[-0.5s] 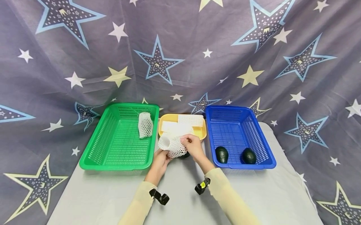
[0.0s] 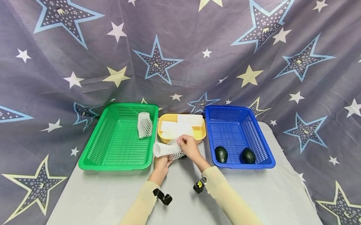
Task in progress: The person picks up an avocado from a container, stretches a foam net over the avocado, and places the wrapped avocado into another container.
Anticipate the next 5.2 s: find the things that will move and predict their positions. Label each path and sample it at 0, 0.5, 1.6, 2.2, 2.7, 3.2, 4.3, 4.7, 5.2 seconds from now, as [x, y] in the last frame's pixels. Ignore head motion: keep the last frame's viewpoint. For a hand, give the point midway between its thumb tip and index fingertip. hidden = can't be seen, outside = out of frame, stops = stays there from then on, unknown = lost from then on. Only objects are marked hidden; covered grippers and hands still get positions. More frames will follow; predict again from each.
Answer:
white foam net sleeve: [169, 149] [171, 148] [172, 147] [180, 146] [183, 146] [186, 145] [184, 148] [184, 150] [183, 152]
left hand: [166, 149] [165, 148] [166, 148] [169, 146] [173, 144] [177, 144] [171, 146] stops
right hand: [173, 140] [174, 142] [176, 142] [183, 141] [187, 141] [191, 142] [188, 146] [187, 148] [187, 149]

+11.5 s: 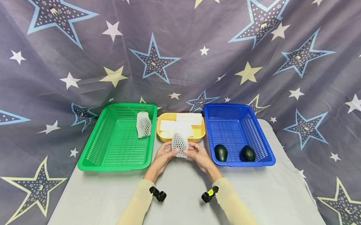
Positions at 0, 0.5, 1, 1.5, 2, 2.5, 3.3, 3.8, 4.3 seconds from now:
white foam net sleeve: [180, 144] [181, 140] [179, 142] [179, 141] [173, 133] [153, 121] [132, 121] [124, 117] [122, 115]
dark green avocado: [180, 146] [181, 143] [179, 144] [179, 143] [173, 135] [153, 124] [132, 125] [124, 119] [122, 117]
left hand: [171, 145] [170, 142] [173, 141] [175, 141] [168, 134] [150, 123] [129, 123] [121, 119] [120, 117]
right hand: [181, 147] [182, 144] [182, 141] [180, 141] [177, 134] [161, 134] [148, 141] stops

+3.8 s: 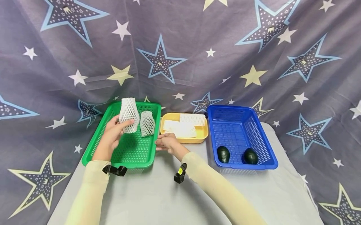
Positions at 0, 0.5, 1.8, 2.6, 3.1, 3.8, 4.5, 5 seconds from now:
white foam net sleeve: [129, 115] [127, 114] [132, 124] stops
dark green avocado: [129, 117] [127, 116] [132, 126] stops
left hand: [126, 117] [125, 115] [126, 126] [128, 127] [126, 126] [127, 119] [144, 117] [178, 128]
right hand: [151, 140] [152, 140] [152, 140] [152, 140] [151, 140] [151, 140] [164, 133] [192, 122]

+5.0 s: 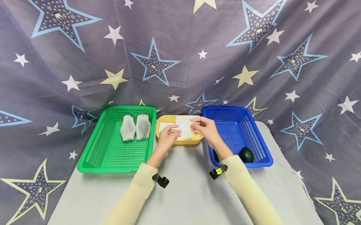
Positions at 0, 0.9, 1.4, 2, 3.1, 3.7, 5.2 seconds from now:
dark green avocado: [217, 156] [217, 156] [217, 156] [217, 156] [220, 154] [220, 155] [228, 131]
left hand: [174, 129] [205, 143] stops
right hand: [188, 123] [206, 127] [209, 134] [210, 144] [209, 150] [209, 153] [222, 128]

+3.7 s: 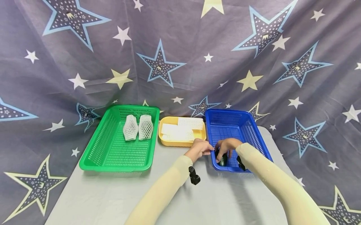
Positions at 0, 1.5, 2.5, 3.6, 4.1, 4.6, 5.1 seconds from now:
dark green avocado: [222, 158] [231, 135] [211, 132] [191, 138] [186, 146] [183, 152] [182, 154]
left hand: [208, 148] [207, 146] [197, 133] [179, 136] [175, 145] [174, 150] [173, 152]
right hand: [211, 156] [224, 132] [206, 129] [191, 136] [186, 143] [184, 150] [183, 152]

